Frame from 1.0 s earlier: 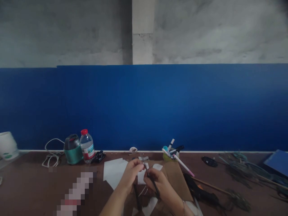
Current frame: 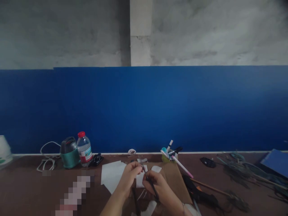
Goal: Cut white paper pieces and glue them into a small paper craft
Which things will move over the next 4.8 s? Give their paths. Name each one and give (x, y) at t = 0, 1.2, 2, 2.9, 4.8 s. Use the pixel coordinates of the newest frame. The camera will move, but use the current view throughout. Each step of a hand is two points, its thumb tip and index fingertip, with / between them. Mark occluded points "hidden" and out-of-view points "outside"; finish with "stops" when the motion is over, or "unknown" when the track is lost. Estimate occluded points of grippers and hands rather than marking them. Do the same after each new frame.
black-handled scissors: (148, 177) (147, 177) (147, 177) (148, 178) (156, 171)
left hand: (142, 168)/(141, 170) (142, 167)/(140, 169) (143, 169)/(141, 170) (141, 167)/(142, 168) (149, 180)/(148, 182)
right hand: (141, 183)/(145, 183) (141, 183)/(145, 183) (141, 182)/(144, 183) (140, 184)/(143, 183) (152, 179)/(153, 179)

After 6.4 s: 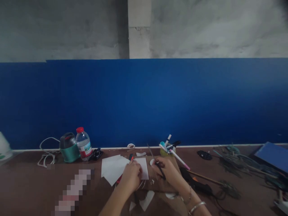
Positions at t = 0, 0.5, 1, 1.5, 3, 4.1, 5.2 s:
left hand: (139, 175)/(142, 173) (137, 176)/(140, 178) (137, 174)/(140, 176) (136, 172)/(140, 172) (135, 166)/(140, 165) (130, 166)/(131, 164) (121, 157)/(126, 149)
right hand: (152, 167)/(153, 168) (151, 168)/(152, 168) (151, 168)/(152, 169) (152, 167)/(153, 167) (164, 170)/(159, 169) (163, 165)/(159, 162) (163, 165)/(159, 162)

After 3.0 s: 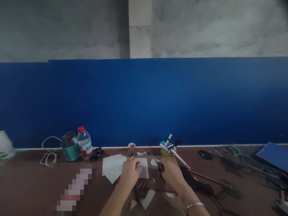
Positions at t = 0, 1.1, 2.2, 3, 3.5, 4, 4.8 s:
black-handled scissors: (158, 164) (160, 159) (160, 159) (166, 155) (158, 157) (148, 168) (147, 167)
larger white paper sheet: (115, 169) (113, 169) (115, 166) (149, 149) (138, 144) (139, 143) (142, 143)
left hand: (136, 166)/(140, 165) (131, 165)/(132, 163) (122, 157)/(127, 149) (141, 166)/(145, 164) (140, 154)/(139, 158) (138, 152)/(137, 156) (141, 155)/(139, 159)
right hand: (164, 169)/(160, 168) (163, 164)/(159, 161) (163, 164)/(159, 161) (158, 158)/(160, 155) (152, 160)/(153, 159) (144, 177)/(146, 175) (142, 176)/(145, 173)

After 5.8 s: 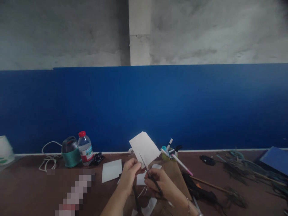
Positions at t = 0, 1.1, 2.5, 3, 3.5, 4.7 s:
black-handled scissors: (148, 172) (149, 173) (165, 165) (160, 163) (169, 160) (169, 159)
larger white paper sheet: (144, 149) (144, 149) (116, 166) stops
left hand: (143, 162)/(142, 166) (143, 162)/(142, 167) (136, 162)/(133, 169) (146, 171)/(143, 172) (136, 160)/(139, 164) (136, 160)/(139, 160)
right hand: (143, 182)/(147, 181) (144, 181)/(148, 181) (165, 169)/(165, 171) (157, 169)/(159, 168) (166, 155)/(166, 157) (168, 153)/(168, 157)

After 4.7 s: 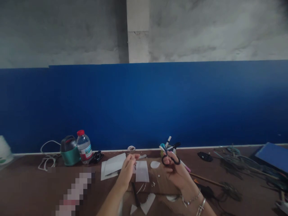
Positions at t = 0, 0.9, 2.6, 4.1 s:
small white paper square: (142, 171) (142, 171) (143, 169) (135, 162)
left hand: (135, 158)/(138, 157) (135, 154)/(139, 161) (145, 182)/(146, 165) (152, 179)/(155, 178)

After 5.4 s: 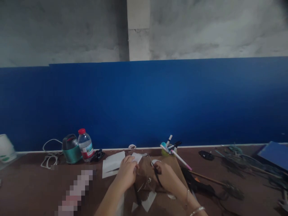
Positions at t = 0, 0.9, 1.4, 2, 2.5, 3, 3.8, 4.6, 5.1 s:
black-handled scissors: (154, 166) (156, 161) (157, 160) (161, 162) (158, 175) (148, 184) outside outside outside
left hand: (131, 171)/(138, 170) (143, 165)/(147, 169) (144, 161)/(144, 164) (136, 165)/(137, 165) (130, 163)/(134, 155) (121, 186)/(125, 184) (126, 203)/outside (129, 203)/(122, 213) (128, 200)/(123, 210)
right hand: (156, 175)/(154, 173) (150, 164)/(151, 162) (150, 163)/(152, 159) (155, 166)/(157, 167) (152, 182)/(158, 184) (142, 183)/(145, 188) outside unknown

